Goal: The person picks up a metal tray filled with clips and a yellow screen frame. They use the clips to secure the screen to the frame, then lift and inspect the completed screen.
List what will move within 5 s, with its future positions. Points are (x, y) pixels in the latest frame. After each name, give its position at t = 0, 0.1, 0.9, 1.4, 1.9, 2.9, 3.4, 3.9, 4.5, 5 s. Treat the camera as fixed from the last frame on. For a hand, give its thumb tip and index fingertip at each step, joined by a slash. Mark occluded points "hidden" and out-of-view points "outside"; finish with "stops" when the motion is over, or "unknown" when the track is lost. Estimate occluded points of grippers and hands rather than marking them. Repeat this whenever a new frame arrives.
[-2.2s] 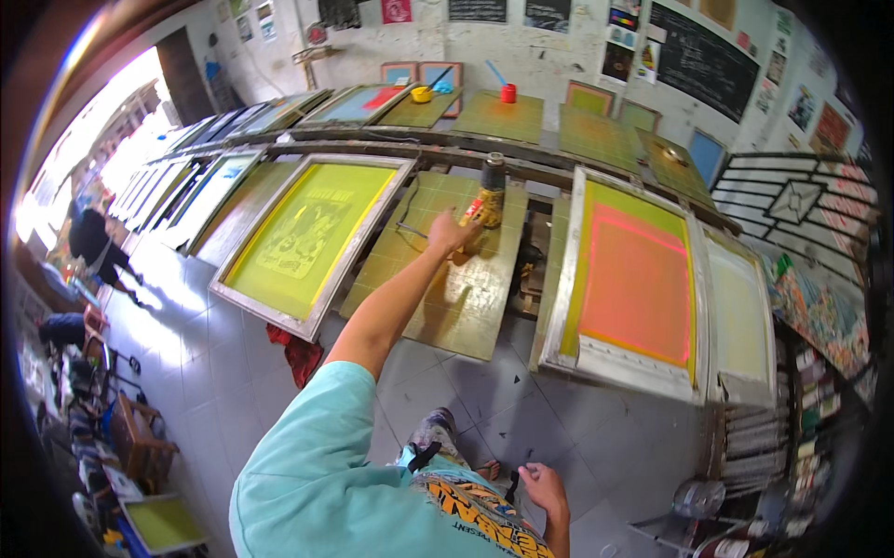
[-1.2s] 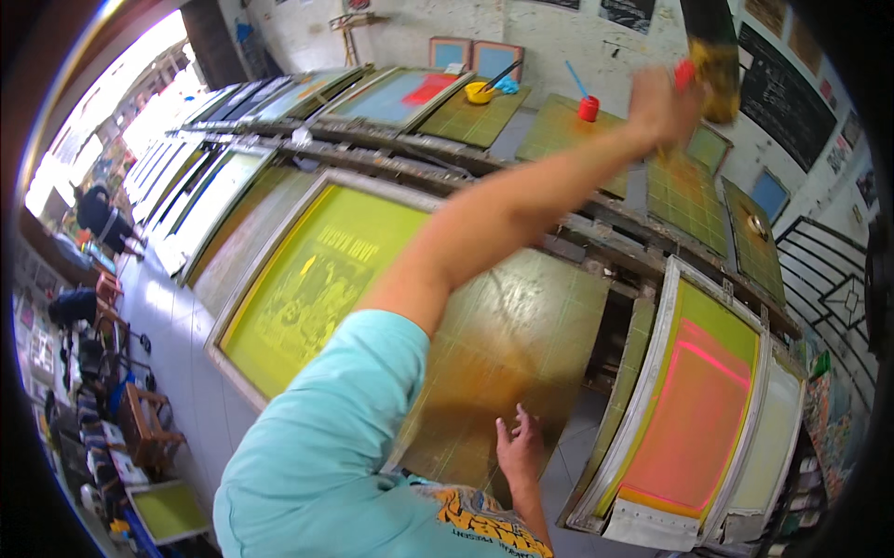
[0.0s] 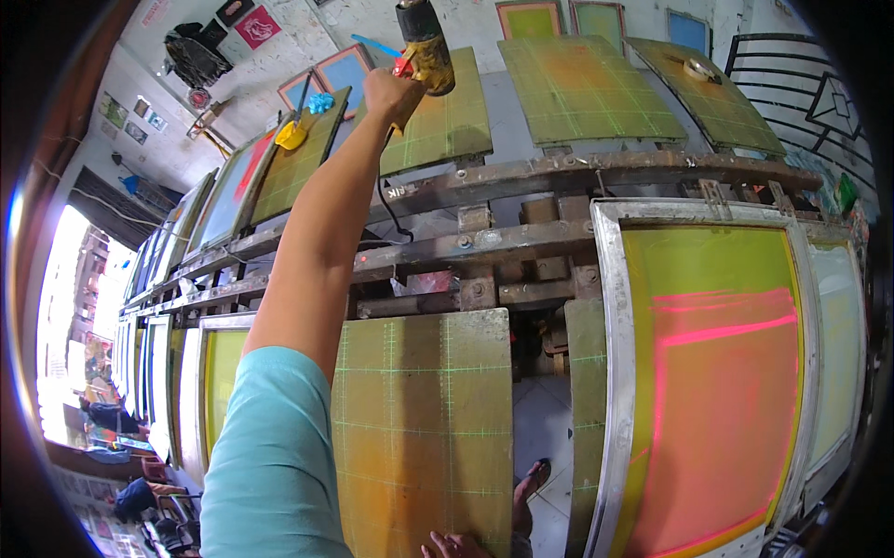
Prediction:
yellow and black heat gun: (426, 59) (431, 80) (430, 100) (422, 107) stops
left hand: (424, 80)/(406, 85) (426, 101)/(407, 107) (431, 144)/(405, 130) (488, 224)/(483, 211) outside unknown
right hand: (427, 548)/(431, 536) (425, 547)/(429, 535) (429, 543)/(441, 533) (425, 539)/(446, 526) outside unknown

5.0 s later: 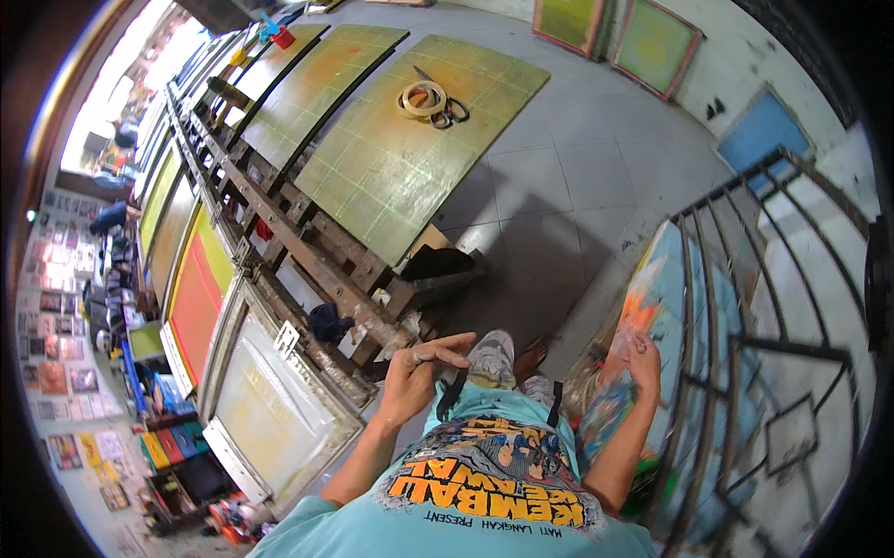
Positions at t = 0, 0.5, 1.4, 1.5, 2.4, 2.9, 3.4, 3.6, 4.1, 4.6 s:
round red tin of metal clips and bolts: hidden hidden (366, 180) (366, 180) (366, 180) (368, 176) (429, 113) (481, 80) (542, 43) (646, 74)
left hand: (439, 367)/(468, 365) (527, 126)/(535, 134) (517, 54)/(520, 61) (502, 69)/(504, 76) (381, 216)/(395, 225) (394, 199)/(396, 199) (444, 147)/(445, 147) (515, 107)/(513, 109) (582, 64)/(577, 76) (687, 92)/(685, 108)
right hand: (630, 338)/(636, 333) (623, 171)/(627, 163) (574, 41)/(570, 39) (550, 40)/(547, 38) (467, 83)/(459, 83) (377, 164)/(377, 158) (436, 92)/(422, 101) (479, 59)/(464, 68) (523, 24)/(503, 38) (604, 52)/(597, 73)

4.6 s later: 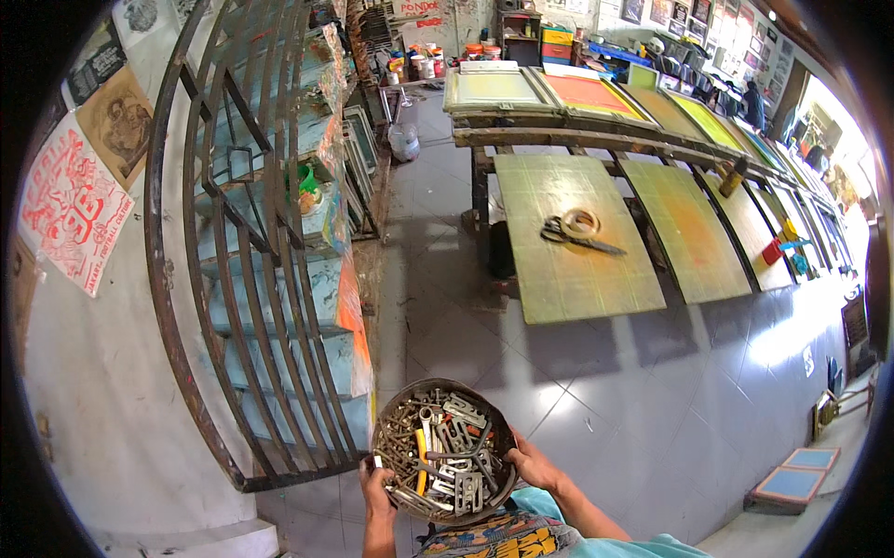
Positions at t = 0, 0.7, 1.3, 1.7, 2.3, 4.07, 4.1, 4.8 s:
round red tin of metal clips and bolts: (443, 451) (381, 210) (386, 101) (411, 64) (440, 48) (597, 59) (601, 61) (643, 95)
left hand: (385, 471)/(382, 454) (327, 243)/(332, 242) (342, 112)/(345, 114) (378, 66)/(378, 68) (426, 44)/(431, 46) (601, 55)/(606, 61) (605, 57)/(610, 63) (655, 100)/(656, 106)
right hand: (509, 457)/(499, 422) (427, 201)/(437, 197) (411, 101)/(429, 106) (426, 66)/(442, 75) (442, 54)/(457, 61) (588, 64)/(591, 69) (591, 65)/(594, 71) (623, 88)/(623, 92)

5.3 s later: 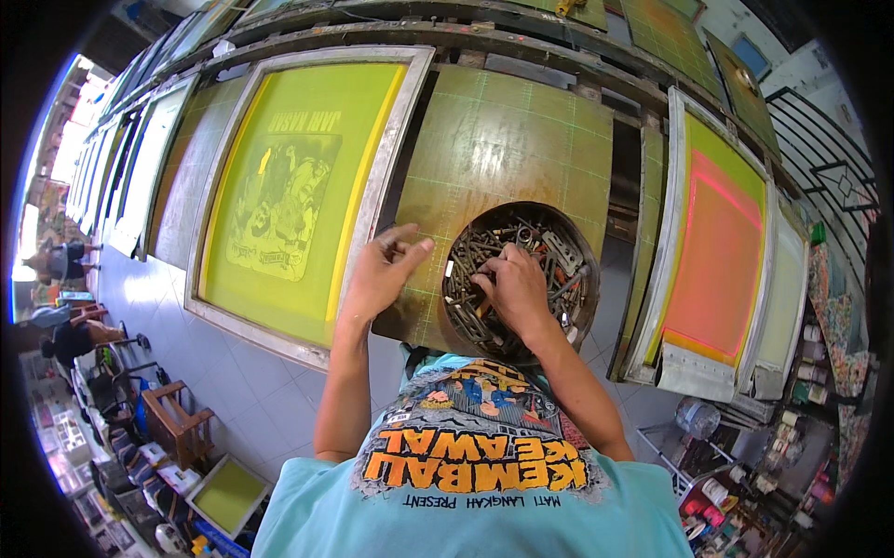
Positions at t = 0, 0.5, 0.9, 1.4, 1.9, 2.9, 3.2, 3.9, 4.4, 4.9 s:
long metal bolt: hidden hidden hidden hidden (514, 315) (470, 295) (472, 292) hidden hidden hidden
left hand: (429, 247)/(414, 234) (467, 268)/(480, 257) (461, 263)/(471, 253) (508, 285)/(496, 272) (514, 312)/(512, 301) (451, 265)/(474, 266) (463, 267)/(478, 263) (533, 303)/(527, 289) (577, 303)/(575, 288) (581, 323)/(577, 287)
right hand: (483, 273)/(492, 266) (566, 269)/(559, 269) (593, 264)/(582, 262) (550, 302)/(557, 281) (517, 339)/(531, 319) (568, 312)/(569, 298) (559, 324)/(563, 309) (601, 327)/(603, 321) (617, 323)/(622, 318) (618, 323)/(624, 319)

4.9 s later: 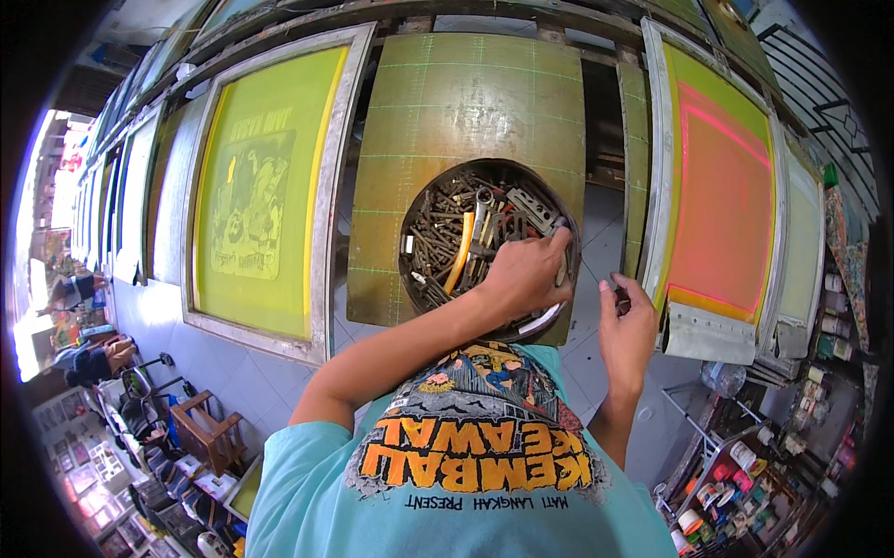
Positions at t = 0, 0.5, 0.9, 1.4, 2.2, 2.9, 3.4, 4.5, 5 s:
long metal bolt: hidden (442, 313) (422, 311) (425, 294) (430, 267) (389, 298) (399, 293) (350, 281) (361, 288)
left hand: (566, 288)/(557, 247) (476, 336)/(467, 280) (417, 299)/(421, 278) (458, 254)/(458, 224) (418, 250)/(432, 230) (381, 278)/(391, 268) (393, 271)/(403, 263) (334, 263)/(350, 253) (344, 272)/(360, 261)
right hand: (607, 284)/(616, 279) (505, 219)/(508, 202) (479, 217)/(481, 197) (508, 239)/(496, 223) (468, 204)/(466, 199) (460, 226)/(459, 213) (461, 212)/(463, 214) (481, 216)/(480, 201) (459, 265)/(454, 248)

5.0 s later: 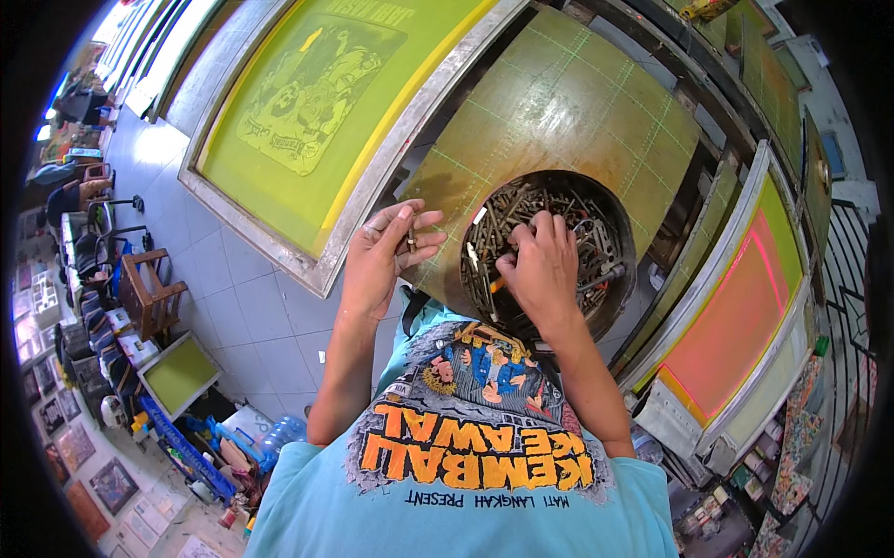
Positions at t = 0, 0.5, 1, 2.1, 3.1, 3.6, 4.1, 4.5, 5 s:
long metal bolt: (411, 234) (433, 235) (435, 237) (349, 196) (253, 190) (250, 246) (248, 239) (249, 242) (255, 130)
small metal fastener: hidden hidden (492, 218) (553, 242) outside outside outside outside (481, 20)
left hand: (404, 210)/(421, 205) (412, 206)/(445, 208) (432, 213)/(447, 209) (384, 199)/(388, 192) (257, 200)/(259, 200) (253, 229)/(249, 225) (255, 224)/(252, 219) (254, 226)/(251, 221) (260, 147)/(251, 139)
right hand: (511, 257)/(517, 239) (486, 240)/(496, 233) (498, 219)/(496, 215) (551, 253)/(557, 240) outside outside outside outside (486, 17)/(486, 19)

